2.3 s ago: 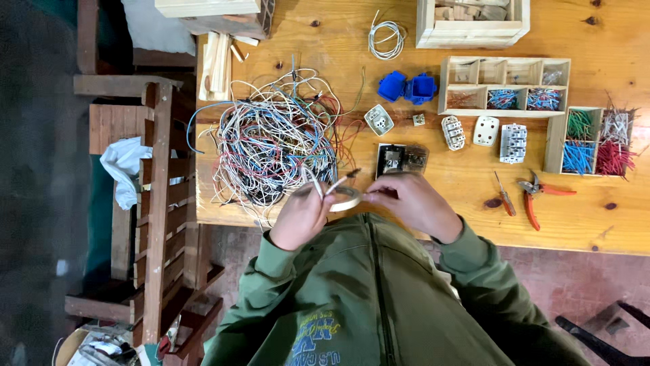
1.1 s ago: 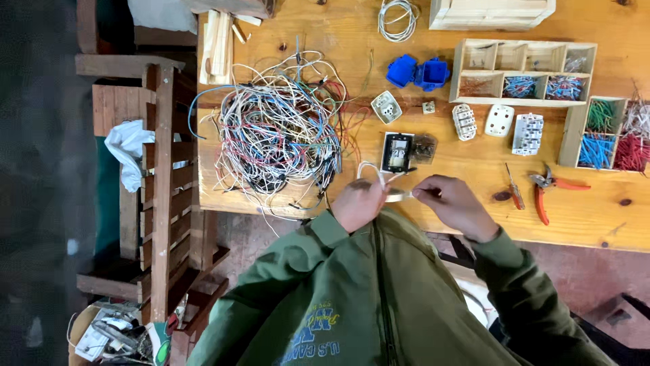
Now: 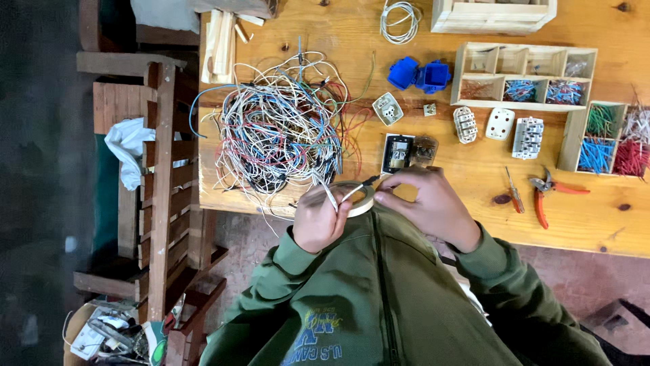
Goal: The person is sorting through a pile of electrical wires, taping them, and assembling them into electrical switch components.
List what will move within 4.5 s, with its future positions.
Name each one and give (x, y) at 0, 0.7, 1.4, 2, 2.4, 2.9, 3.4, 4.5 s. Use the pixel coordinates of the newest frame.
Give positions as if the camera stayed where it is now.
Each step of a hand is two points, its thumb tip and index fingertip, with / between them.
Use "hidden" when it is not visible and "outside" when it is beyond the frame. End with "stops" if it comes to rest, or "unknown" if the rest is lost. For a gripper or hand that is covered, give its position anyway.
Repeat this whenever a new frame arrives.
roll of masking tape: (353, 199) (353, 191) (342, 49) (367, 72) stops
short white cable with black connector: (333, 193) (336, 187) (354, 53) (335, 75) (347, 131) (352, 182) (348, 173) (352, 176)
left hand: (345, 202)/(341, 204) (353, 192)/(350, 192) (354, 61)/(353, 48) (336, 74)/(341, 82) (336, 132)/(344, 145) (362, 203)/(361, 193) (361, 180)/(358, 180) (366, 180)/(373, 169)
right hand: (378, 196)/(375, 194) (379, 191)/(377, 191) (435, 186)/(437, 193) (415, 160)/(430, 160) (384, 158)/(393, 151) (363, 207)/(398, 176) (372, 205)/(399, 164) (369, 195)/(372, 163)

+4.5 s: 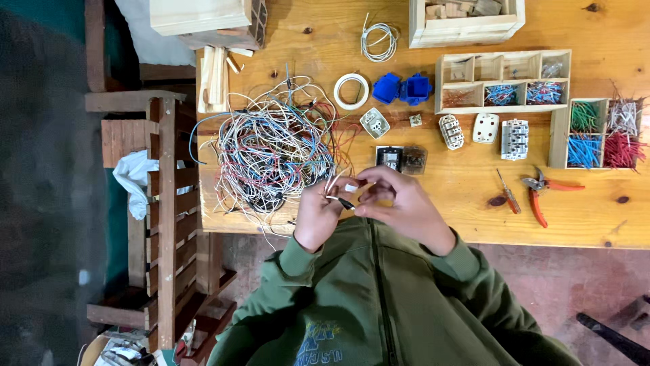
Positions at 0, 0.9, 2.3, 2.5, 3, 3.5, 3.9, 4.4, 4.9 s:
short white cable with black connector: (339, 190) (350, 192) (352, 176) (359, 179) (368, 182) (367, 178) (367, 173) (374, 172) (385, 180)
left hand: (354, 193)/(359, 182) (359, 187)/(362, 196) (364, 185)/(370, 193) (373, 194)/(380, 193) (386, 197)/(391, 192) (392, 192)/(384, 187) (387, 190)/(386, 182) (376, 187)/(380, 185) (366, 191)/(371, 193)
right hand: (355, 207)/(357, 176) (367, 196)/(369, 191) (373, 194)/(373, 192) (373, 191)/(376, 191) (383, 191)/(389, 190) (386, 192)/(395, 190) (390, 186)/(403, 184) (392, 187)/(415, 172) (388, 190)/(406, 168)

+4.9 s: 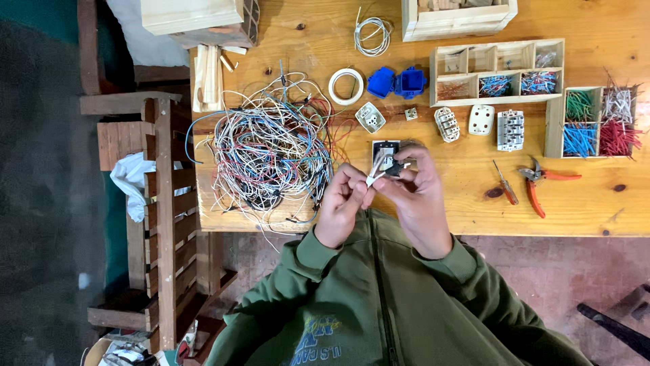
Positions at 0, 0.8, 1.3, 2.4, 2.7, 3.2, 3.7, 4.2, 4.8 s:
short white cable with black connector: (379, 171) (386, 193) (390, 189) (366, 145) (350, 95) (337, 51) (333, 43) stops
green-yellow wire: hidden hidden hidden hidden hidden hidden hidden (321, 117) (280, 71)
left hand: (360, 183)/(366, 185) (368, 206)/(349, 191) (365, 192)/(352, 180) (363, 140)/(366, 149) (339, 88)/(344, 97) (317, 54)/(329, 34) (309, 68)/(310, 57) (338, 192)/(341, 188) (315, 192)/(304, 182)
right hand: (383, 181)/(400, 158) (376, 203)/(399, 170) (373, 200)/(397, 163) (378, 140)/(364, 131) (363, 93)/(355, 89) (351, 39)/(350, 44) (342, 95)/(345, 96) (319, 134)/(324, 123) (330, 116)/(322, 111)

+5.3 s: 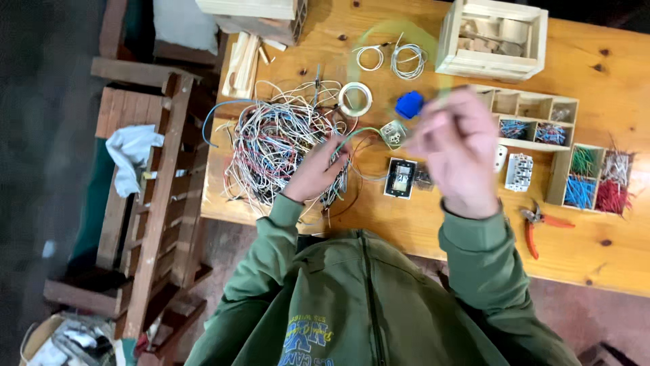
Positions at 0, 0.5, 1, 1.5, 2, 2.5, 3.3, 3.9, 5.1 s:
green-yellow wire: (371, 81) (410, 163) (439, 212) (427, 201) (375, 232) (397, 203) (396, 193) (294, 172) (337, 174)
left hand: (344, 154)/(352, 142) (319, 187)/(325, 198) (379, 198)/(385, 173) (307, 182)/(313, 183) (313, 166)/(327, 144) (359, 216)/(378, 227) (365, 223)/(358, 231) (264, 148)/(276, 150) (302, 174)/(300, 186)
right hand: (431, 118)/(422, 114) (521, 168)/(536, 158) (470, 218)/(464, 211) (467, 211)/(483, 215) (426, 240)/(410, 236) (441, 197)/(437, 200) (443, 175)/(437, 176) (389, 215)/(389, 210) (379, 205)/(380, 202)

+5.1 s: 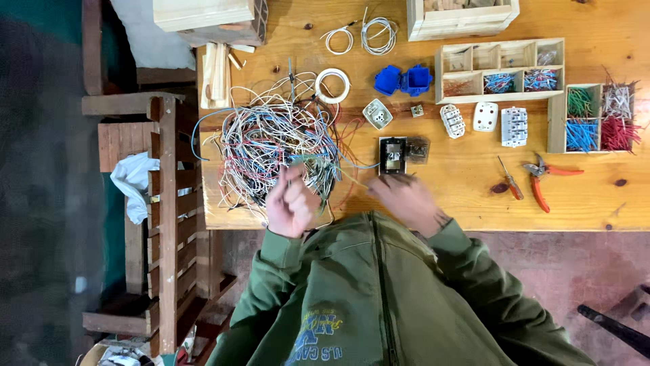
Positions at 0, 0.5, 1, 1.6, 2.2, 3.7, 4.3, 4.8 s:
roll of masking tape: (331, 85) (331, 85) (331, 85) (331, 85) (331, 85) (337, 188) (349, 221) (351, 212)
green-yellow wire: (320, 163) (341, 177) (362, 182) (388, 212) (385, 205) (305, 134) (326, 157) (328, 157)
left hand: (284, 170)/(284, 182) (353, 186)/(346, 193) (351, 176)/(353, 187) (379, 195)/(376, 212) (368, 183)/(374, 196) (319, 142)/(325, 148) (347, 168)/(346, 171) (340, 156)/(344, 171)
right hand: (369, 186)/(370, 182) (358, 201)/(361, 201) (383, 174)/(376, 174) (395, 196)/(380, 189) (392, 183)/(378, 179) (346, 174)/(337, 168) (367, 202)/(368, 206) (379, 204)/(383, 211)

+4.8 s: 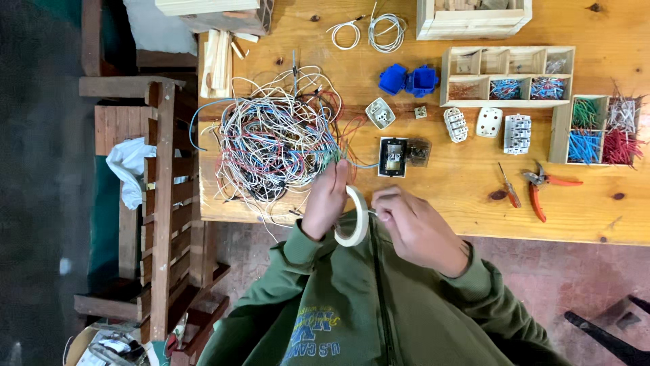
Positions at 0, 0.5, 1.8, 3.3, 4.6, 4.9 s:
roll of masking tape: (350, 216) (356, 204) (365, 194) (366, 193) (345, 132) (350, 68)
green-yellow wire: (331, 159) (337, 163) (322, 179) (336, 179) (309, 119) (302, 105)
left hand: (343, 159)/(346, 174) (349, 158)/(353, 182) (348, 192)/(346, 187) (358, 199)/(348, 202) (312, 127)/(325, 129) (307, 109)/(320, 118)
right hand: (380, 212)/(383, 218) (381, 210)/(382, 210) (387, 182)/(376, 182) (390, 189)/(387, 189) (371, 158)/(363, 165) (343, 93)/(348, 93)

